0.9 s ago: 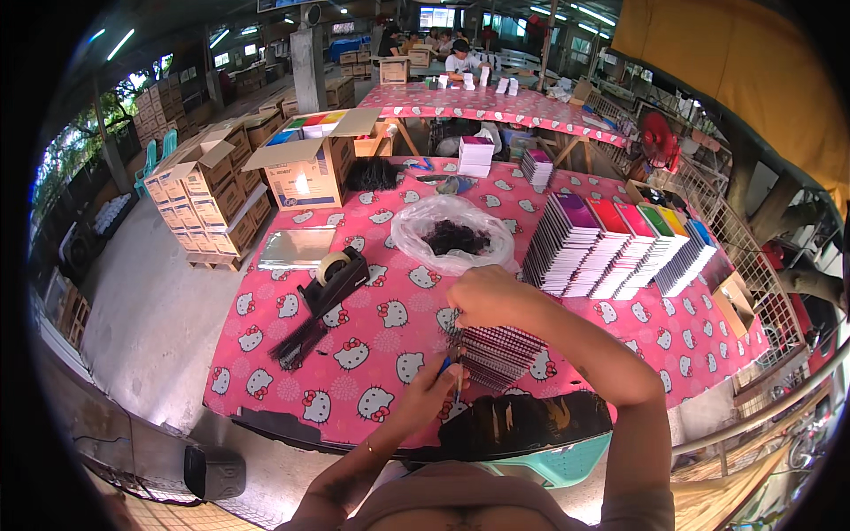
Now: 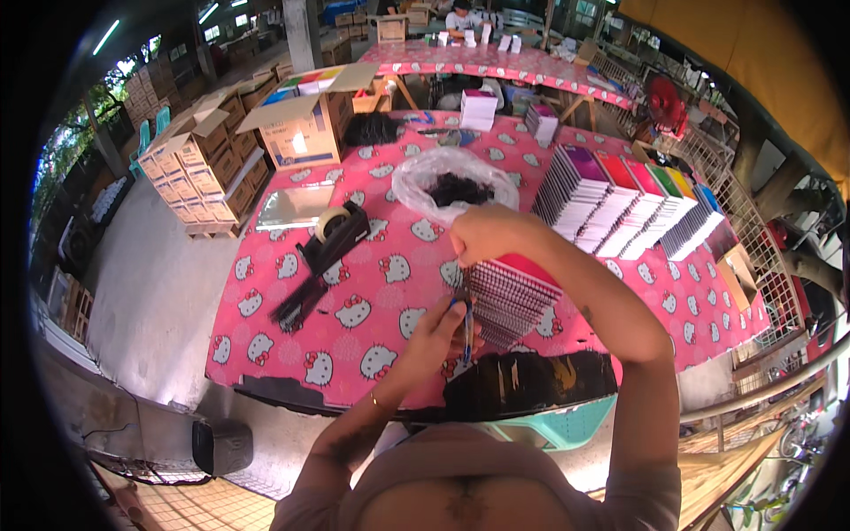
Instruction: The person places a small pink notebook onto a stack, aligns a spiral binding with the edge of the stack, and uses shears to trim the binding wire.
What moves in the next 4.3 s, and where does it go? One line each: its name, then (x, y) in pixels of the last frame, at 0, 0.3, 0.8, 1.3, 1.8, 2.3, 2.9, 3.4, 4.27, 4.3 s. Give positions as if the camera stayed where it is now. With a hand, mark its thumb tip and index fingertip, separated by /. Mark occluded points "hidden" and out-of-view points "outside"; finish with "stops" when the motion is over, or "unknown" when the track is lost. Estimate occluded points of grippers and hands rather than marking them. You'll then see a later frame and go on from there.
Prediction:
blue-handled shears: (466, 320) (474, 317) (476, 312) (427, 343) (405, 351) (392, 354) stops
left hand: (459, 305)/(471, 301) (465, 294)/(477, 294) (471, 289)/(480, 291) (440, 350)/(432, 329) (413, 359)/(402, 340) (442, 363)/(445, 341) (435, 353)/(439, 339) (444, 184)/(449, 170) (286, 347)/(281, 333) (279, 353)/(275, 340)
right hand: (466, 266)/(468, 256) (469, 264)/(470, 255) (466, 266)/(468, 253) (437, 310)/(434, 306) (440, 378)/(429, 368) (443, 360)/(430, 352) (449, 347)/(435, 350) (456, 361)/(443, 366) (399, 402)/(393, 409) (395, 405)/(388, 412)

